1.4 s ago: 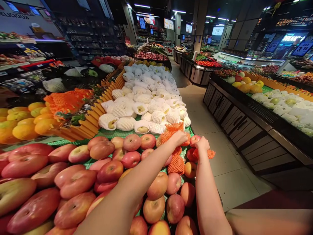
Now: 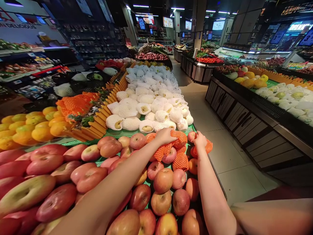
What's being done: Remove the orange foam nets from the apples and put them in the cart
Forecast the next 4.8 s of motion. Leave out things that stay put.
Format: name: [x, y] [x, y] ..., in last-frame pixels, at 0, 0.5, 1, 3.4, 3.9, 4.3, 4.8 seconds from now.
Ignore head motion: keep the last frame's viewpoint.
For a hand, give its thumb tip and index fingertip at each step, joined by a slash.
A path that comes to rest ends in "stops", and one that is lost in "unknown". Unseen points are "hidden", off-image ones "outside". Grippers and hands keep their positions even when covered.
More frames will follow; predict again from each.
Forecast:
orange foam net: [202, 148] [189, 160] hidden outside hidden hidden hidden
bunch of orange foam nets: [161, 146] [163, 146] [168, 144] hidden hidden hidden hidden
left hand: [178, 139]/[173, 135] [174, 136]/[173, 138] [180, 133]/[174, 135] unknown
right hand: [193, 140]/[196, 135] [175, 142]/[183, 133] unknown

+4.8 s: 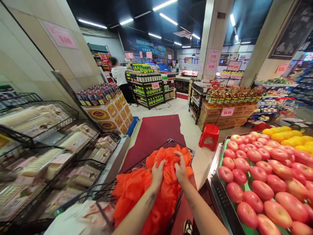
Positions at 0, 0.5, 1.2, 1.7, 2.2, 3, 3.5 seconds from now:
bunch of orange foam nets: [169, 164] [168, 141] [162, 158] [160, 162] hidden hidden hidden
yellowish apple: hidden hidden hidden hidden [167, 147] [162, 140] [109, 193]
orange foam net: hidden hidden [170, 153] [165, 157] [165, 153] hidden hidden
left hand: [164, 161]/[165, 161] [167, 134]/[165, 136] [163, 160]/[162, 159] [162, 163]/[160, 160] unknown
right hand: [176, 167]/[173, 155] [190, 142]/[189, 141] [169, 146]/[169, 146] [167, 154]/[169, 150] [166, 149]/[168, 146] [162, 145]/[165, 137] [136, 216]/[138, 185]

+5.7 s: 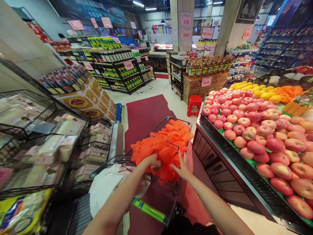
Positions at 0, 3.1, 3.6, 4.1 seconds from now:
yellowish apple: [156, 165] hidden [198, 173] [198, 173]
shopping cart with green handle: [157, 160] [216, 180] stops

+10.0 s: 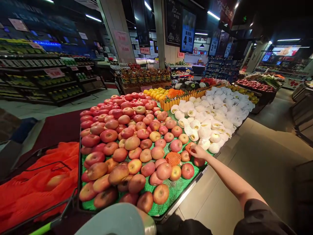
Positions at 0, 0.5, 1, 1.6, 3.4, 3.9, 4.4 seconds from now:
orange foam net: [190, 148] [192, 149] [188, 156] [188, 176] [186, 179] stops
red apple: [192, 149] [194, 149] [194, 155] [196, 148] [187, 148] stops
right hand: [191, 151]/[192, 152] [196, 154]/[191, 145] [192, 163]/[191, 152] [194, 152]/[196, 145] unknown

